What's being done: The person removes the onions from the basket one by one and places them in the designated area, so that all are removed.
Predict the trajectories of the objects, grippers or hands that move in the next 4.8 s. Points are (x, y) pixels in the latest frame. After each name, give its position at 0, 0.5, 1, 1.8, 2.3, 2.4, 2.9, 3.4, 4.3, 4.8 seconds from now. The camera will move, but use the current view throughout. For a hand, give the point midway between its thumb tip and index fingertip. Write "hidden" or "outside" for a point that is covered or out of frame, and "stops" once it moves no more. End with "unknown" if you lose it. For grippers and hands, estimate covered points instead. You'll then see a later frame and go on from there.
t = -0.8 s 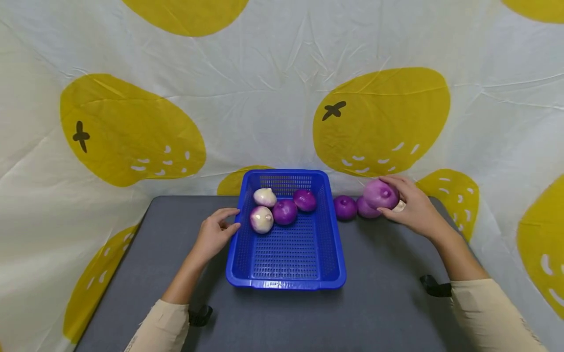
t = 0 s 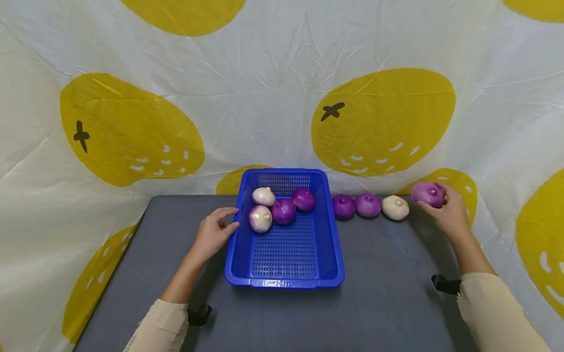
large light purple onion: (427, 196) (427, 204) (424, 206) (423, 206) stops
right hand: (435, 191) (438, 199) (435, 202) (434, 202) (432, 202) (431, 201) (433, 201) (436, 190) (365, 170) (321, 166)

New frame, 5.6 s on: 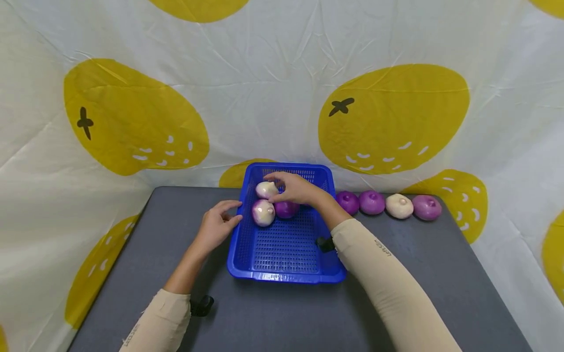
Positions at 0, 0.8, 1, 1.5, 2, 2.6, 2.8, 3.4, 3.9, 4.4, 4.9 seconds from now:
white onion with purple streaks: (264, 212) (263, 213) (263, 213) (262, 216) (263, 216) (266, 208) (270, 204) (290, 202) (320, 198) (352, 197) (358, 217)
right hand: (271, 190) (268, 211) (268, 212) (268, 215) (267, 214) (269, 206) (271, 204) (291, 200) (323, 195) (358, 195) (366, 213)

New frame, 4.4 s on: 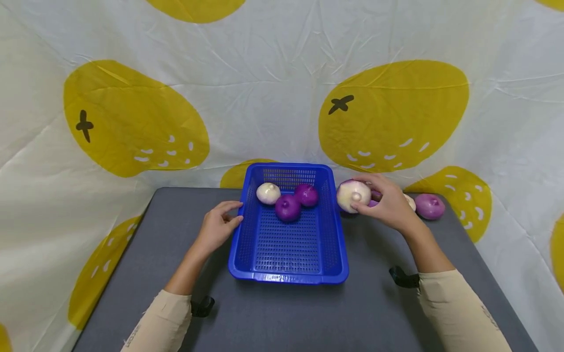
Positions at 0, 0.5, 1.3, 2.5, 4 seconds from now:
white onion with purple streaks: (353, 196) (360, 216) (354, 228) stops
right hand: (359, 194) (367, 212) (361, 222) stops

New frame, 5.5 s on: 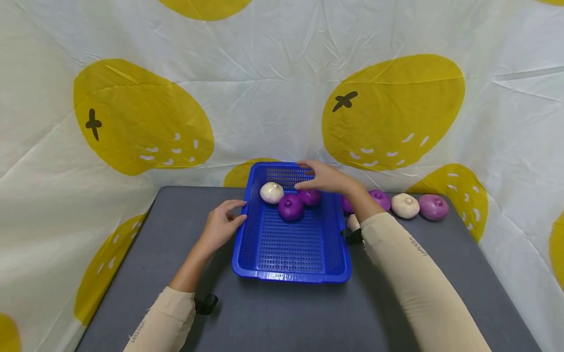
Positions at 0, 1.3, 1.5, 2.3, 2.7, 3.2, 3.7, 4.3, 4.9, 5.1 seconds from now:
round deep purple onion: (291, 207) (287, 209) (286, 210) (285, 211) (288, 204) (303, 193) (336, 193) (372, 199) (390, 215) (392, 219)
right hand: (301, 175) (289, 207) (288, 210) (286, 213) (288, 204) (302, 192) (336, 193) (373, 198) (392, 214) (395, 218)

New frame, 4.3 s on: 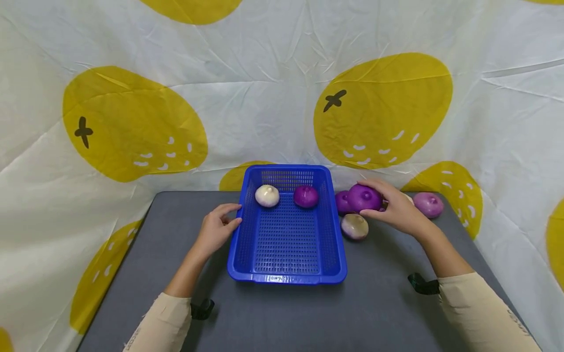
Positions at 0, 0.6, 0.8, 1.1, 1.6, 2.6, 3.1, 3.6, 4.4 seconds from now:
round deep purple onion: (364, 198) (383, 213) (386, 218) (385, 221) (383, 225) stops
right hand: (365, 198) (386, 213) (389, 216) (391, 220) (390, 223) (388, 222) (388, 223) (387, 223) (382, 198)

